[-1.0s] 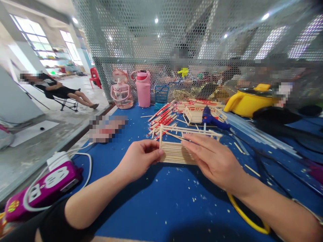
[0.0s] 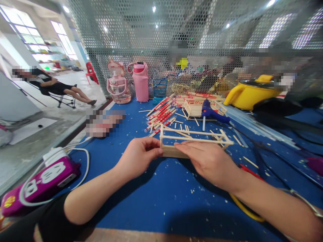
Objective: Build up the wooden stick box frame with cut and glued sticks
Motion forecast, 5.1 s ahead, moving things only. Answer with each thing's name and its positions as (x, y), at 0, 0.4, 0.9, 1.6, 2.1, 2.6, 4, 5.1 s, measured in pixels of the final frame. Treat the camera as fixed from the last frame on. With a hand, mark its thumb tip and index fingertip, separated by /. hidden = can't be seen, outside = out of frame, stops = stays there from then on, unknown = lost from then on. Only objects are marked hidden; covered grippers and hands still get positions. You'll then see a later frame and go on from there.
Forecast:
wooden stick box frame: (188, 143) (188, 143) (183, 139) (179, 131) (180, 126) (181, 125) (176, 125) (179, 129)
left hand: (165, 151)/(165, 152) (165, 152)/(166, 152) (163, 143)/(161, 147) (163, 137)/(157, 143) (158, 132)/(156, 132) (155, 128)/(158, 128) (152, 127)/(150, 134) (156, 132)/(152, 133)
right hand: (189, 152)/(174, 146) (190, 151)/(174, 147) (199, 156)/(188, 147) (205, 130)/(201, 123) (206, 126)/(203, 121) (202, 127)/(199, 127) (208, 138)/(199, 124) (218, 129)/(209, 140)

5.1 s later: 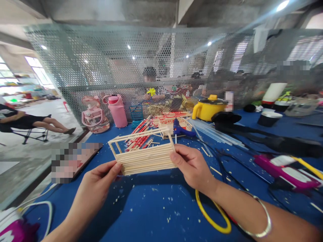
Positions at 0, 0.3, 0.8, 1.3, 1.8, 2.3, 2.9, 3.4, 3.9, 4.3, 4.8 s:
wooden stick box frame: (145, 156) (147, 165) (151, 160) (152, 161) (152, 159) (151, 163) (160, 146) (153, 149) (150, 150) stops
left hand: (125, 163)/(125, 163) (126, 168)/(127, 165) (163, 157)/(168, 152) (164, 156)/(172, 155) (163, 159)/(164, 149) (159, 159)/(164, 165) (122, 157)/(119, 146) (127, 163)/(122, 147) (124, 162)/(117, 146) (127, 163)/(118, 148) (129, 164)/(119, 150)
right hand: (170, 154)/(169, 163) (170, 154)/(169, 164) (169, 159)/(171, 168) (169, 161)/(172, 170) (168, 160)/(171, 167) (167, 160)/(167, 166) (181, 138)/(174, 142) (176, 148)/(171, 142) (179, 144)/(170, 148) (178, 141)/(174, 134) (176, 143)/(173, 137)

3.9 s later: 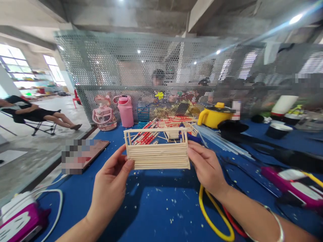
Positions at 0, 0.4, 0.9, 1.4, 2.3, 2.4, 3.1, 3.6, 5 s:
wooden stick box frame: (157, 151) (156, 150) (156, 151) (156, 152) (156, 152) (156, 152) (155, 151) (155, 151) (155, 165)
right hand: (186, 147)/(177, 151) (185, 145)/(181, 138) (183, 146)/(180, 140) (183, 146)/(179, 141) (183, 147)/(179, 142) (184, 146)/(179, 142) (183, 146)/(179, 142) (183, 151)/(181, 143) (182, 140)/(181, 153)

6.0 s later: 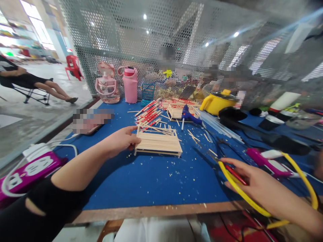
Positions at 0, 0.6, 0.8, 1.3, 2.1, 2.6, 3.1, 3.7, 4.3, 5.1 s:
wooden stick box frame: (158, 142) (163, 155) stops
scissors with yellow and red handles: (225, 170) (210, 168) (208, 167) (207, 167) (206, 168) (219, 166) (210, 169) (208, 166) (208, 166) (218, 163)
left hand: (143, 143)/(144, 128) (148, 147)/(146, 131) stops
right hand: (231, 177)/(220, 160) (225, 174)/(201, 157) (220, 172)/(198, 157) (218, 171)/(197, 157) (213, 170)/(196, 159) (220, 173)/(209, 155) (219, 172)/(200, 159) (218, 167)/(200, 157) (219, 165)/(201, 157) (216, 169)/(209, 156)

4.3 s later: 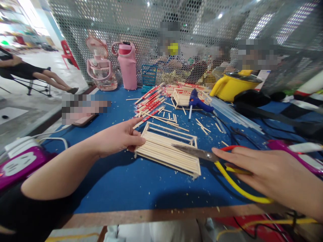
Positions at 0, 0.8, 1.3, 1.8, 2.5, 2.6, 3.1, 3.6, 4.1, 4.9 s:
wooden stick box frame: (169, 149) (168, 148) (171, 150) (168, 124) stops
scissors with yellow and red handles: (224, 163) (237, 159) (219, 147) (222, 156) stops
left hand: (148, 142)/(145, 118) (148, 142)/(145, 118) (151, 142)/(148, 120) (151, 125)/(141, 110) (151, 127)/(141, 119) (151, 128)/(140, 120) (150, 128)/(140, 120) (149, 127)/(142, 120) stops
right hand: (239, 162)/(214, 152) (233, 166)/(224, 149) (219, 148)/(215, 142) (216, 106)/(206, 122) (190, 130)/(188, 127) (190, 130)/(188, 127) (190, 132)/(189, 130) (190, 129)/(187, 126) (190, 129)/(187, 125) (191, 130)/(189, 128)

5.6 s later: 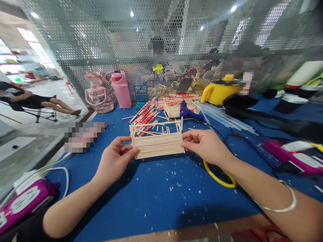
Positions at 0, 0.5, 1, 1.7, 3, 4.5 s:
left hand: (141, 147)/(133, 140) (141, 148)/(133, 139) (141, 148)/(133, 140) (140, 145)/(133, 138) (141, 146)/(135, 141) (140, 156)/(138, 144)

